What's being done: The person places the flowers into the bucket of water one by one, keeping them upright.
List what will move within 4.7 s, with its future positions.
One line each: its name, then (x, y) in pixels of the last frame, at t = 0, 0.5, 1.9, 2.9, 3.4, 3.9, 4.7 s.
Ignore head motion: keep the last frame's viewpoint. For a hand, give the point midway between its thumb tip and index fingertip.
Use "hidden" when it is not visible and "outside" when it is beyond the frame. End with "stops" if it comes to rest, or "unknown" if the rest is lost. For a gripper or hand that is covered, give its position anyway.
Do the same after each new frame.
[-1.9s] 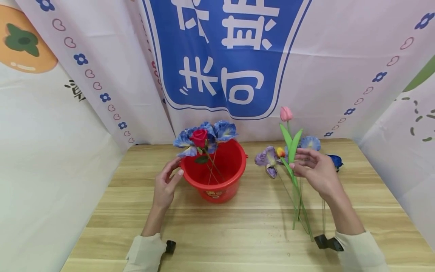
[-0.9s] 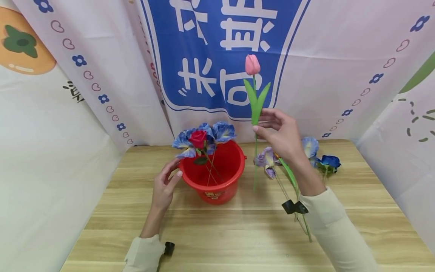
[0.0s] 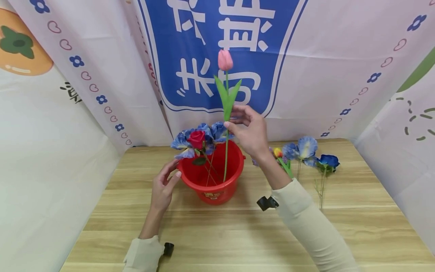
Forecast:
pink tulip: (227, 110) (216, 127) (210, 144) stops
right hand: (221, 116) (211, 132) (215, 143) (262, 144) (292, 151) (296, 159) (293, 168)

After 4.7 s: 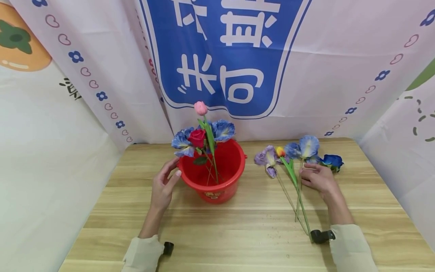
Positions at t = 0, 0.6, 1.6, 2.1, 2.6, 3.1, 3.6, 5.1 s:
light blue iris: (304, 152) (305, 145) (294, 116) (279, 94) (258, 78) (234, 85) (220, 90) (209, 117)
right hand: (296, 167) (296, 163) (282, 140) (265, 122) (246, 110) (226, 113) (214, 119) (207, 142)

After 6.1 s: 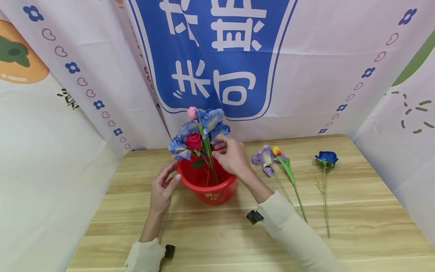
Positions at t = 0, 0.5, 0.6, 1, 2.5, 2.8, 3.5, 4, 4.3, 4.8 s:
yellow-orange tulip: (291, 177) (291, 177) (291, 177) (291, 177) (291, 177) (291, 177) (292, 175) (292, 174) (293, 167) (294, 160)
right hand: (207, 146) (220, 148) (226, 148) (245, 148) (275, 169) (278, 169) (285, 174) (286, 176) (287, 170) (287, 162)

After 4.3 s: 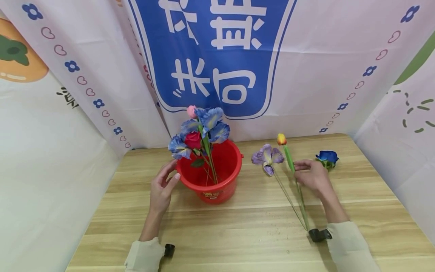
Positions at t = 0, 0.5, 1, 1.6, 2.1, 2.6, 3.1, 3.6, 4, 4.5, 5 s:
yellow-orange tulip: (292, 167) (293, 160) (286, 151) (270, 131) (260, 117) (248, 108) (240, 115) (234, 128) (231, 134) (228, 147) (228, 147)
right hand: (287, 169) (287, 161) (281, 152) (265, 134) (254, 121) (243, 110) (234, 117) (228, 130) (225, 135) (225, 139) (235, 140)

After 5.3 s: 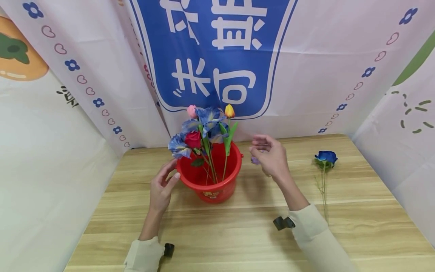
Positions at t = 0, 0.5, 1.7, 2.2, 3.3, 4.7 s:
purple iris: (256, 159) (256, 159) (256, 159) (256, 159) (267, 160) (271, 152)
right hand: (245, 143) (258, 150) (269, 160) (270, 163) (271, 176) (270, 171)

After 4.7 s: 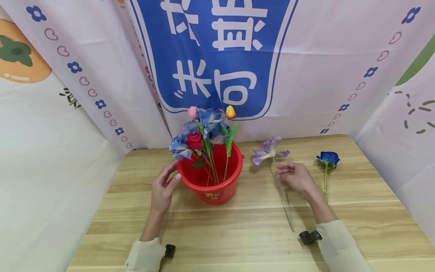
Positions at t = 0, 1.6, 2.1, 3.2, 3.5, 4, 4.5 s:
purple iris: (271, 153) (274, 127) (269, 115) (259, 91) (255, 85) (242, 82) (231, 96)
right hand: (271, 172) (266, 151) (260, 141) (247, 122) (243, 117) (232, 113) (224, 123)

